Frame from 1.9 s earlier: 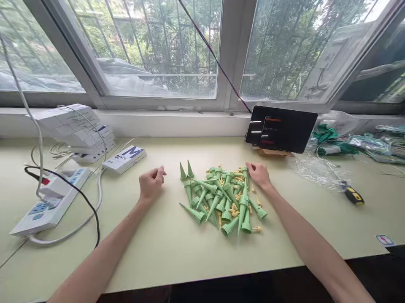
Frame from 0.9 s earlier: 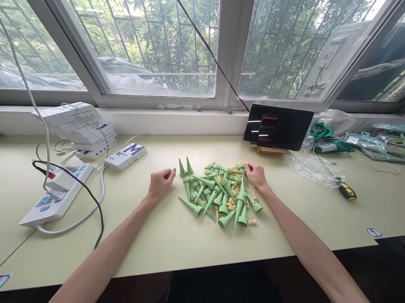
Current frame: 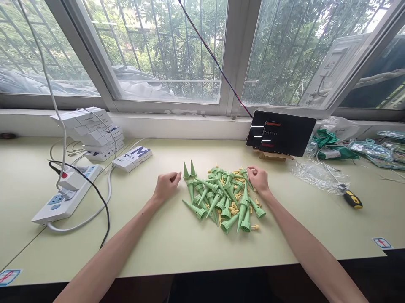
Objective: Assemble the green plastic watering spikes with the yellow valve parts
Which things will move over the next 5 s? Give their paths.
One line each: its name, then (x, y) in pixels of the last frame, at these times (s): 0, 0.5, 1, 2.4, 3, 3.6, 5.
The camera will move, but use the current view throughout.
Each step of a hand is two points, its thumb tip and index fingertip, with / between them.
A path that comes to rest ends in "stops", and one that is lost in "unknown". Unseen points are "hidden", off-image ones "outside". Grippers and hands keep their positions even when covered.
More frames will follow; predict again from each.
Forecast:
green plastic watering spike: (190, 188) (190, 188) (190, 188) hidden (200, 188) (211, 194) (202, 194)
left hand: (181, 174)/(176, 185) (181, 174)/(175, 186) (183, 173)/(181, 181) (198, 187)/(198, 191) (204, 190)/(208, 185) (214, 202)/(218, 184) (204, 186)/(204, 178)
right hand: (246, 167)/(246, 171) (246, 167)/(246, 172) (247, 166)/(247, 170) (228, 187)/(229, 185) (224, 190)/(225, 188) (218, 197)/(218, 193) (234, 197)/(234, 201)

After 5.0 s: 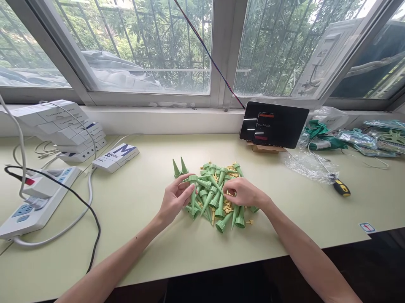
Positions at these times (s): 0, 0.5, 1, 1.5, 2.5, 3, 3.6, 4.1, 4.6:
small yellow valve: (227, 193) (225, 188) (205, 175) (203, 181) stops
right hand: (228, 194)/(228, 198) (226, 190)/(227, 192) (207, 176)/(206, 180) (207, 181)/(202, 185) (208, 181)/(201, 182) (205, 182)/(203, 184) stops

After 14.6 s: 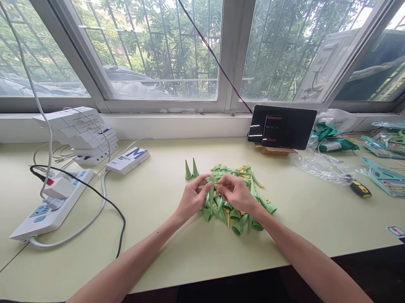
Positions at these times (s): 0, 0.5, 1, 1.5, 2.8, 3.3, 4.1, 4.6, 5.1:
green plastic watering spike: (211, 192) (212, 192) (210, 192) (193, 196) (190, 178) (173, 186) (190, 195) (185, 190) (183, 201)
small yellow valve: (216, 186) (216, 186) (216, 186) (208, 189) (199, 175) (181, 185) (200, 188) (194, 185) (191, 196)
left hand: (213, 183)/(213, 179) (213, 183)/(213, 178) (212, 181)/(213, 178) (201, 183)/(202, 187) (197, 169)/(201, 171) (180, 178)/(182, 177) (196, 184)/(194, 183) (190, 181)/(188, 182) (189, 193)/(182, 196)
right hand: (215, 187)/(220, 189) (216, 186)/(220, 189) (215, 186)/(218, 188) (209, 193)/(209, 195) (219, 178)/(217, 189) (223, 173)/(223, 184) (216, 189)/(217, 194) (220, 182)/(222, 190) (217, 187)/(218, 194)

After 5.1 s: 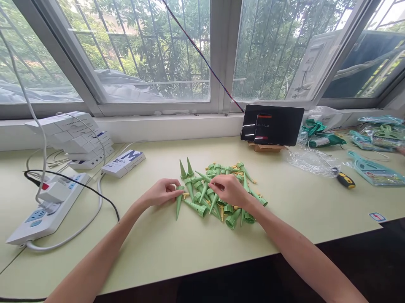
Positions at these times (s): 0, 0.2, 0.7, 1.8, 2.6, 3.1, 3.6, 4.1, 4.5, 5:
green plastic watering spike: (179, 200) (179, 200) (179, 201) (179, 201) (178, 196) (192, 201) (193, 200) (194, 199) stops
small yellow valve: (185, 194) (186, 194) (186, 194) (186, 194) (185, 189) (197, 192) (199, 190) stops
left hand: (184, 192)/(178, 195) (184, 192)/(181, 191) (175, 181)/(172, 185) (185, 192)/(181, 190) (184, 185)/(184, 186) (195, 188)/(191, 189) stops
right hand: (210, 185)/(212, 192) (206, 194)/(208, 200) (205, 197)/(208, 204) (233, 178)/(238, 180) (236, 173)/(238, 178) (213, 180)/(211, 184) (209, 183)/(207, 188) (208, 188)/(204, 190) stops

